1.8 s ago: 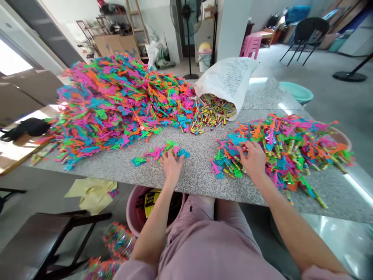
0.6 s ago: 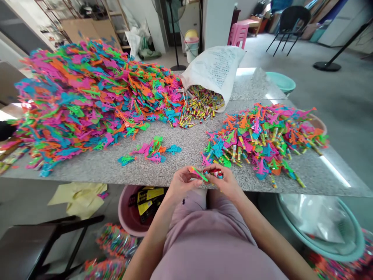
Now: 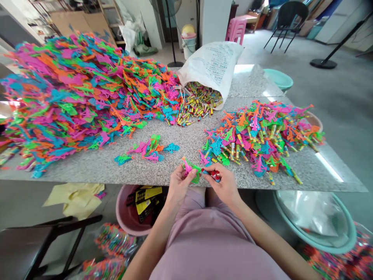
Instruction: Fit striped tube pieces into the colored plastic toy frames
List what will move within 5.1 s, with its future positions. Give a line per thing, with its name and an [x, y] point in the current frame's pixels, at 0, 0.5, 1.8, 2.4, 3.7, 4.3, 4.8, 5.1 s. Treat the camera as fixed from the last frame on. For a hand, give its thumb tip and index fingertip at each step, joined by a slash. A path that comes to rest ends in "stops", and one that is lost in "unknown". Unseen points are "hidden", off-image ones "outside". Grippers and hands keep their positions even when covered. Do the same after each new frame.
green and pink plastic toy frame: [192, 171] [195, 161] hidden hidden hidden hidden hidden hidden
blue plastic toy frame: [171, 148] [171, 148] [177, 153] [186, 165] [219, 128] hidden hidden hidden
pink and blue plastic toy frame: hidden hidden hidden hidden [158, 157] [160, 163] [181, 167] [185, 170]
handful of striped tubes: [213, 174] [212, 165] [192, 169] [203, 169] hidden [188, 165] [196, 165] [202, 166]
left hand: [197, 171]/[194, 168] [194, 161]/[191, 157] [181, 156]/[175, 155] [187, 162]/[184, 161] [170, 158]/[156, 153] [166, 164]/[154, 160] [185, 168]/[178, 159] [187, 167]/[185, 165]
right hand: [205, 174]/[204, 172] [209, 161]/[208, 160] [194, 170]/[194, 169] [196, 169]/[195, 168] [224, 136]/[221, 134] [181, 167]/[184, 162] [187, 166]/[188, 164] [193, 167]/[194, 167]

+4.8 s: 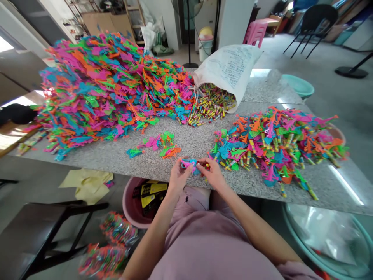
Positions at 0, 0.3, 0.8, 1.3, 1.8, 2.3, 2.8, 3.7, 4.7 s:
pink and blue plastic toy frame: [191, 166] [194, 169] [190, 168] [194, 168] [234, 123] hidden hidden hidden hidden
orange plastic toy frame: [174, 152] [174, 152] [174, 152] [174, 152] [173, 152] [182, 163] [184, 160] stops
green and pink plastic toy frame: hidden hidden hidden hidden hidden [163, 150] [191, 167] [197, 168] [214, 153]
handful of striped tubes: [205, 165] [212, 167] [213, 169] [210, 172] [209, 171] [208, 169] [206, 167] [209, 170] [229, 160]
left hand: [194, 167]/[188, 157] [196, 166]/[194, 164] [197, 166]/[193, 164] [201, 165]/[196, 163] [177, 153]/[170, 149] [169, 151]/[169, 150] [193, 167]/[192, 166] [201, 170]/[200, 170] [196, 165]/[187, 158]
right hand: [196, 165]/[197, 164] [203, 167]/[203, 167] [205, 170]/[204, 170] [203, 172]/[203, 174] [251, 130]/[248, 123] [192, 164]/[188, 157] [201, 168]/[199, 159] [206, 173]/[203, 152] [226, 157]/[225, 155]

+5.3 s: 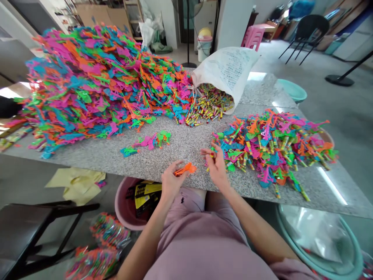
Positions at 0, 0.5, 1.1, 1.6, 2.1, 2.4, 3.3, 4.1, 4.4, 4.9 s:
orange plastic toy frame: [186, 170] [181, 173] [186, 174] [218, 147] hidden hidden hidden hidden hidden hidden
green and orange plastic toy frame: hidden hidden [164, 138] [164, 138] [166, 140] [187, 159] [192, 171] [191, 172] [230, 132] hidden
handful of striped tubes: [211, 156] [199, 171] [199, 175] [201, 169] [203, 164] [204, 160] [203, 170] hidden hidden hidden
left hand: [187, 171]/[184, 164] [185, 172]/[183, 171] [191, 175]/[190, 173] [194, 160]/[187, 150] [174, 146]/[171, 141] [184, 163]/[185, 159] [194, 169]/[192, 167] [195, 172]/[192, 169] [168, 152]/[152, 145] unknown
right hand: [205, 159]/[206, 148] [196, 172]/[193, 168] [196, 178]/[191, 172] [233, 148]/[227, 140] [198, 164]/[197, 157] [200, 163]/[200, 155] [202, 175]/[200, 165] [199, 178]/[195, 159] [227, 144]/[231, 131] [231, 172]/[229, 159]

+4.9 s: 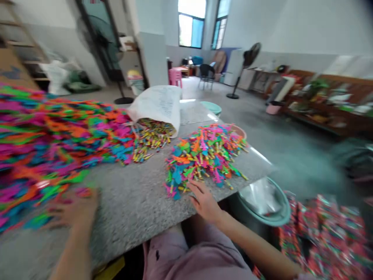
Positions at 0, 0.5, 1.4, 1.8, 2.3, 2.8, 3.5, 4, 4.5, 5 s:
flat black plastic grid: hidden hidden hidden hidden hidden [154, 212] [100, 217] stops
black plastic grid rack: hidden hidden hidden hidden hidden outside [158, 226] stops
right hand: [193, 195]/[186, 184] [254, 198]/[251, 194] [236, 237]/[231, 223] [233, 231]/[229, 221] [187, 258]/[177, 239] [151, 210]/[147, 215] [187, 199]/[175, 199] [209, 193]/[203, 183] unknown

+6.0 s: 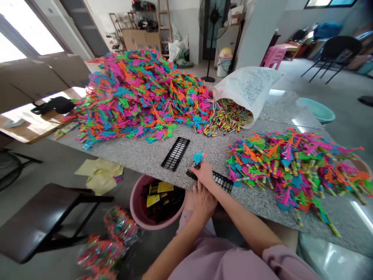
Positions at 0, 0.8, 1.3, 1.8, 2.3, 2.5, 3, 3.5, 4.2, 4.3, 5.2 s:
black plastic grid rack: [210, 177] [206, 168] [208, 167] [207, 169] [207, 169] [205, 171] [207, 171] [208, 170] [209, 168] [205, 171] [207, 173]
blue toy with striped tube: [198, 159] [190, 166] [190, 165] [185, 169] [185, 167] [183, 169] [185, 171] [185, 173] [185, 173] [184, 172] [179, 174]
pink and green toy with striped tube: hidden hidden hidden hidden [240, 173] [240, 174] [234, 166] [192, 160] [187, 162] [185, 163] [181, 165]
left hand: [214, 194]/[210, 181] [223, 185]/[216, 171] [222, 183]/[217, 169] [217, 191]/[214, 178] [190, 174]/[189, 173] [190, 178]/[188, 177] [190, 180]/[189, 177] [190, 181]/[189, 175] [191, 181]/[190, 175] [189, 182]/[180, 170] [185, 172]/[186, 159]
right hand: [191, 168]/[193, 167] [186, 175]/[190, 174] [186, 174]/[190, 173] [195, 180]/[195, 171] [238, 179]/[233, 169] [248, 175]/[249, 174] [234, 177]/[231, 174] [188, 166]/[186, 159] [194, 170]/[188, 160] [220, 166]/[216, 159] [226, 181]/[226, 175]

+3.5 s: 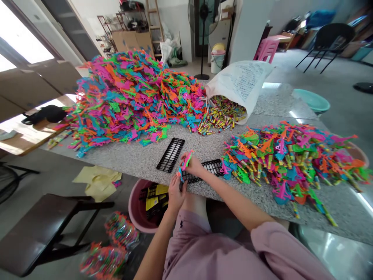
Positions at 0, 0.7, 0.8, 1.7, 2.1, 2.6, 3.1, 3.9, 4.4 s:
blue toy with striped tube: [180, 174] [181, 175] [179, 174] [173, 176] hidden hidden hidden hidden hidden
pink and green toy with striped tube: [186, 161] [181, 163] [179, 164] [175, 167] [181, 166] [181, 167] [182, 167] [179, 162] [174, 162]
blue and pink toy with striped tube: hidden hidden hidden [222, 168] [197, 172] [198, 174] [191, 172] [184, 173] [178, 175]
green and blue toy with striped tube: hidden hidden hidden hidden hidden hidden hidden [227, 152] [216, 158]
left hand: [186, 182]/[185, 176] [187, 182]/[185, 176] [184, 183]/[174, 172] [179, 174]/[179, 161] [185, 175]/[185, 159] [183, 175]/[183, 159] [184, 175]/[183, 158] [188, 175]/[187, 168] [182, 178]/[181, 170]
right hand: [183, 167]/[181, 160] [190, 171]/[183, 161] [215, 165]/[211, 158] [223, 179]/[222, 173] [194, 181]/[194, 177] [191, 175]/[191, 175] [188, 182]/[188, 177] [226, 162]/[222, 159] [224, 152]/[224, 148]

